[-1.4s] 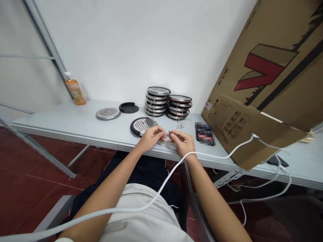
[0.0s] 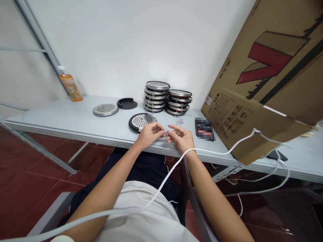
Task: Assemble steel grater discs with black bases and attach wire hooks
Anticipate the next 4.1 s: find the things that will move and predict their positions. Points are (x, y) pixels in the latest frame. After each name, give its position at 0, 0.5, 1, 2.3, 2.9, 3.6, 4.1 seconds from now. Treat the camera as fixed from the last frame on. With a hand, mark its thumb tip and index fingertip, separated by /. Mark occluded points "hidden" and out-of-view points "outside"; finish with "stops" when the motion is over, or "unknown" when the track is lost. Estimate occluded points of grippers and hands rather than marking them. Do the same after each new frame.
right hand: (168, 131)/(168, 126) (168, 133)/(167, 127) (168, 135)/(167, 128) (167, 133)/(167, 135) (168, 133)/(167, 134) (168, 132)/(166, 132) (169, 134)/(168, 129)

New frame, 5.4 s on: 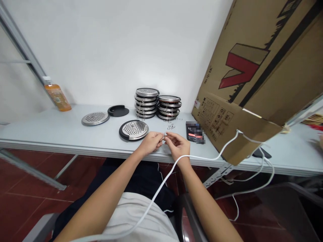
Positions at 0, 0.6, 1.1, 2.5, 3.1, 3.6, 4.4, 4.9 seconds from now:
left hand: (166, 135)/(160, 142) (165, 132)/(161, 141) (165, 133)/(162, 142) (168, 141)/(163, 142) (162, 134)/(161, 138) (164, 136)/(163, 140) (164, 137)/(161, 135) (164, 138)/(160, 136)
right hand: (165, 138)/(165, 134) (164, 138)/(165, 135) (164, 139)/(165, 137) (167, 139)/(170, 139) (164, 140)/(165, 139) (163, 141)/(164, 137) (164, 142)/(163, 139) (164, 142)/(162, 142)

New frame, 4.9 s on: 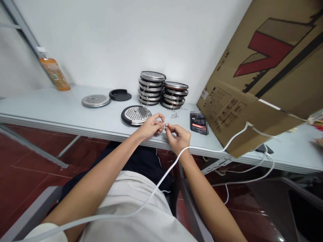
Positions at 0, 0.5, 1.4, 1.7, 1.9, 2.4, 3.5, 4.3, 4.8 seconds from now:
left hand: (168, 124)/(163, 122) (168, 125)/(164, 122) (166, 128)/(164, 125) (167, 123)/(166, 119) (167, 124)/(167, 121) (169, 125)/(168, 124) (167, 126)/(168, 125) (165, 126)/(167, 125) (165, 126)/(168, 127)
right hand: (167, 128)/(165, 128) (166, 130)/(166, 128) (166, 129)/(166, 131) (169, 125)/(170, 118) (171, 124)/(170, 118) (169, 124)/(167, 121) (166, 127)/(161, 129) (169, 126)/(163, 124) (168, 126)/(161, 127)

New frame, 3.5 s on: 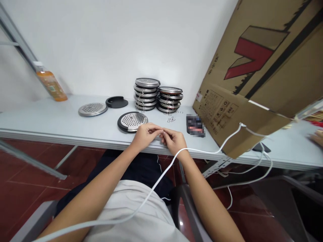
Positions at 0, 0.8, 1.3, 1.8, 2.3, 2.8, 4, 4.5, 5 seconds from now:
left hand: (163, 131)/(164, 130) (161, 131)/(163, 130) (161, 131)/(164, 132) (158, 132)/(159, 135) (158, 130)/(157, 134) (161, 128)/(160, 131) (160, 131)/(162, 127) (159, 129)/(161, 129) (161, 130)/(162, 131)
right hand: (162, 132)/(157, 134) (164, 131)/(159, 129) (163, 131)/(158, 132) (161, 132)/(158, 137) (159, 132)/(159, 140) (163, 129)/(159, 126) (163, 132)/(157, 134) (161, 131)/(158, 132) (163, 131)/(164, 127)

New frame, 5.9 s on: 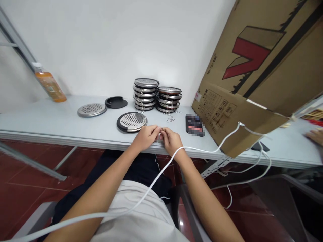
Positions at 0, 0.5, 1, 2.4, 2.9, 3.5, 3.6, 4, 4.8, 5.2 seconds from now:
right hand: (162, 132)/(160, 137) (163, 131)/(159, 132) (162, 132)/(156, 130) (165, 133)/(162, 131) (165, 134)/(163, 127) (164, 134)/(163, 131) (163, 135)/(162, 132) (164, 134)/(164, 132) (164, 132)/(163, 127) (163, 134)/(160, 126)

